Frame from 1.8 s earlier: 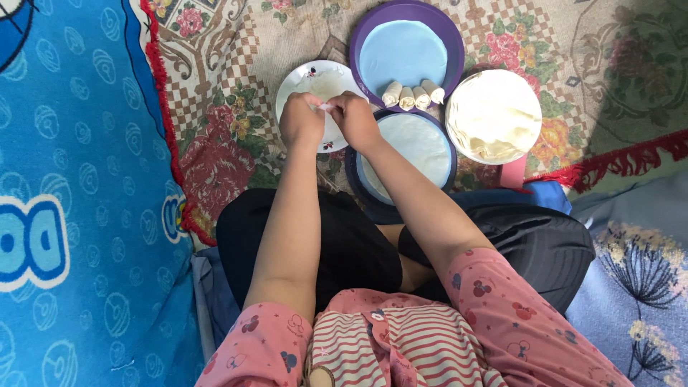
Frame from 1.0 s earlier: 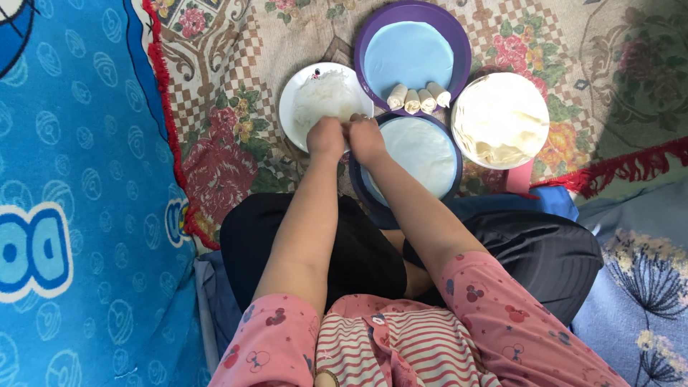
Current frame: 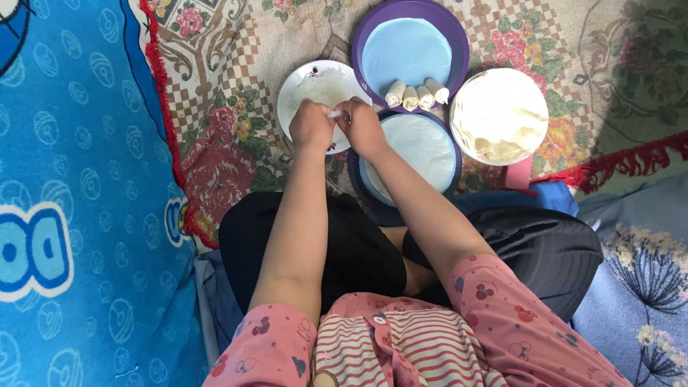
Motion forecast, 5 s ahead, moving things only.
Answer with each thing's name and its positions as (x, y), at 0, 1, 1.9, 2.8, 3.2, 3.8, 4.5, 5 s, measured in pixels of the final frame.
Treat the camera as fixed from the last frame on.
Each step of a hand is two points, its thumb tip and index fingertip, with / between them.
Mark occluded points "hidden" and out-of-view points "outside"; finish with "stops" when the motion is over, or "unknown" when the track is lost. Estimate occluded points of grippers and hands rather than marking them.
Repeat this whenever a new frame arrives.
pinch of white shredded filling: (334, 113) (364, 110) (406, 182) stops
left hand: (332, 119)/(330, 116) (358, 112)/(359, 109) (405, 184)/(404, 178) (404, 184)/(403, 175) (404, 180)/(409, 175) (397, 182)/(400, 170) (407, 185)/(405, 184) (398, 181)/(393, 174)
right hand: (339, 116)/(337, 115) (364, 118)/(361, 110) (413, 185)/(412, 181) (422, 185)/(419, 181) (423, 183)/(420, 180) (419, 195)/(417, 182) (419, 187)/(415, 183) (424, 180)/(422, 172)

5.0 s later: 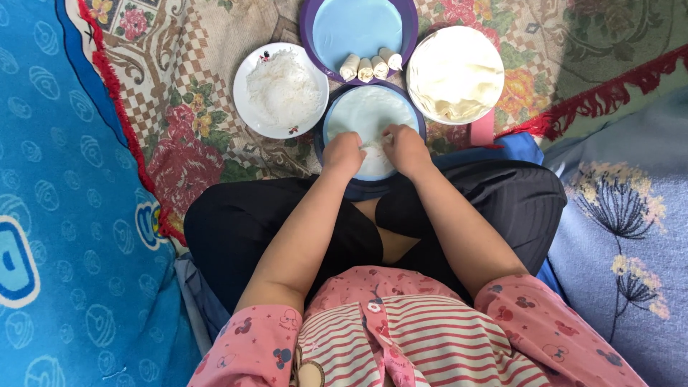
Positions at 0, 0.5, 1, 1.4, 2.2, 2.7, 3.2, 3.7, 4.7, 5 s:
left hand: (363, 151)/(358, 144) (364, 152)/(366, 142) (372, 157)/(366, 149) (365, 157)/(364, 150) (368, 164)/(367, 153) (367, 163)/(370, 149) (368, 166)/(370, 147) (372, 165)/(373, 150) (333, 130)/(326, 118) (296, 114)/(291, 103)
right hand: (387, 145)/(385, 138) (381, 153)/(380, 148) (378, 154)/(376, 149) (383, 155)/(382, 153) (384, 157)/(379, 149) (381, 158)/(378, 154) (382, 163)/(380, 155) (380, 160)/(377, 153) (352, 131)/(349, 124) (315, 111)/(316, 107)

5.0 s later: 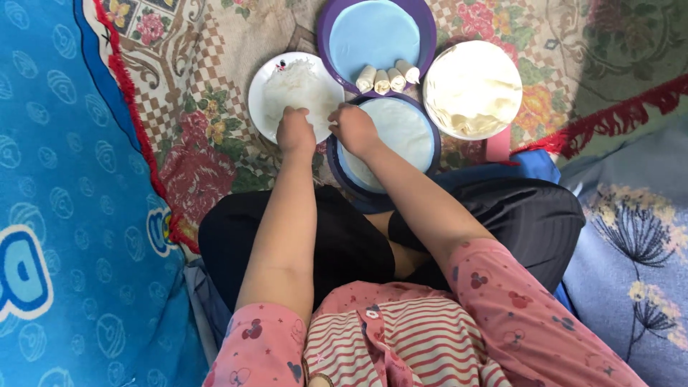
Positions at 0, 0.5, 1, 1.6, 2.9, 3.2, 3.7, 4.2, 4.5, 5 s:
pinch of white shredded filling: hidden hidden (310, 110) (321, 104) (392, 165) (393, 166) (389, 170) stops
left hand: (309, 126)/(306, 116) (300, 112)/(302, 118) (308, 114)/(306, 115) (320, 105)/(320, 105) (388, 169)/(390, 167) (387, 169)/(385, 164) (387, 177)/(379, 164) (387, 183)/(382, 166) (375, 176)/(375, 157) (384, 179)/(385, 166)
right hand: (331, 126)/(332, 122) (319, 120)/(318, 119) (313, 111)/(314, 111) (330, 106)/(320, 108) (401, 170)/(397, 168) (403, 170)/(400, 164) (397, 172)/(393, 165) (399, 178)/(396, 166) (404, 178)/(402, 166) (395, 172)/(392, 168)

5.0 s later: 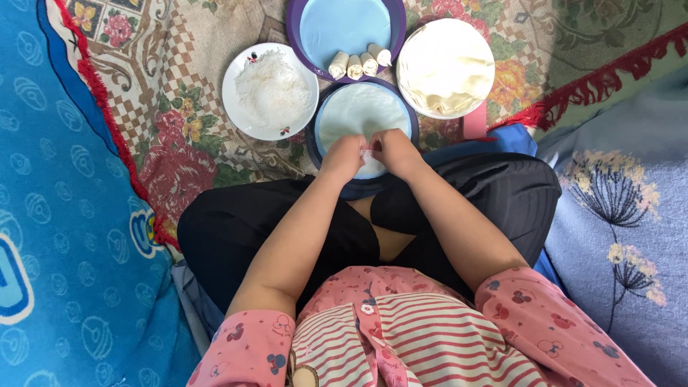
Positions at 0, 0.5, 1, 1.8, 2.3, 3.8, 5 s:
pinch of white shredded filling: hidden hidden hidden hidden hidden (297, 104) (284, 81)
left hand: (364, 162)/(365, 149) (366, 161)/(354, 141) (363, 157)/(361, 145) (366, 160)/(361, 151) (362, 159)/(357, 140) (286, 106)/(291, 106) (279, 89)/(284, 85)
right hand: (375, 154)/(372, 150) (380, 159)/(378, 141) (376, 151)/(371, 146) (375, 155)/(370, 149) (376, 158)/(372, 143) (301, 112)/(303, 106) (290, 85)/(285, 82)

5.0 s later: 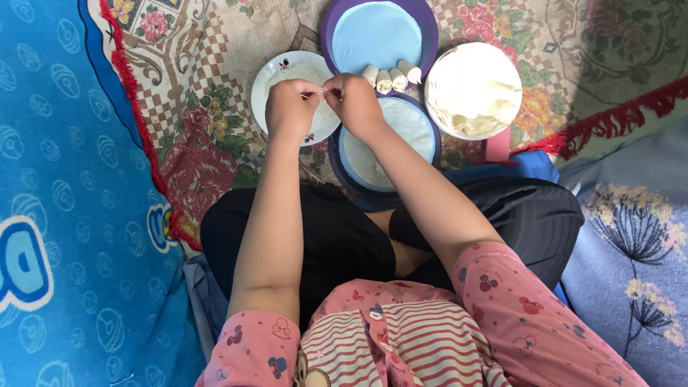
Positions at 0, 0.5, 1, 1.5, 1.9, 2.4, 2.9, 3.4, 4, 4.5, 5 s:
pinch of white shredded filling: (321, 91) (380, 111) (405, 143) (399, 163) (395, 165) (390, 167) (392, 165) (392, 168) stops
left hand: (316, 98)/(321, 95) (373, 118)/(379, 112) (402, 149)/(406, 144) (396, 167)/(398, 163) (391, 180)/(388, 150) (387, 170)/(384, 162) (384, 175)/(381, 156) (384, 166)/(383, 168) (384, 176)/(382, 167) (388, 173)/(383, 163) (386, 170)/(380, 169)
right hand: (326, 95)/(322, 92) (379, 115)/(377, 109) (409, 149)/(407, 144) (407, 162)/(405, 162) (400, 179)/(393, 156) (400, 169)/(397, 165) (403, 171)/(399, 158) (398, 167)/(395, 166) stops

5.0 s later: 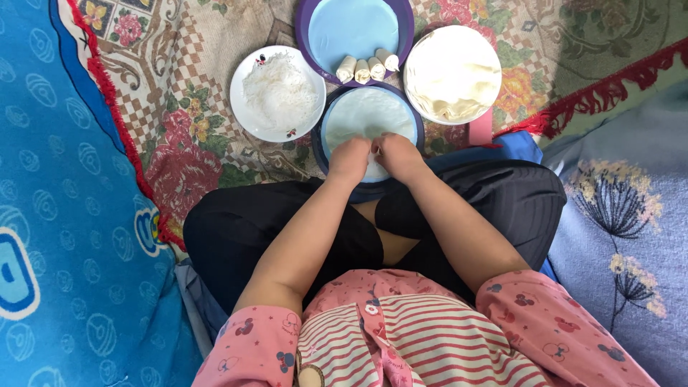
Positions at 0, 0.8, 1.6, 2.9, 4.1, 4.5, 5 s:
pinch of white shredded filling: hidden hidden (302, 109) (305, 88) (375, 145) (369, 153) (369, 151)
left hand: (369, 158)/(363, 157) (362, 146)/(359, 140) (298, 115)/(292, 106) (302, 91)/(302, 89) (368, 149)/(371, 145) (356, 154)/(350, 151) (358, 155)/(353, 155)
right hand: (379, 158)/(377, 154) (381, 153)/(378, 139) (304, 114)/(301, 104) (307, 90)/(300, 85) (385, 153)/(382, 147) (382, 164)/(381, 146) (379, 160)/(380, 149)

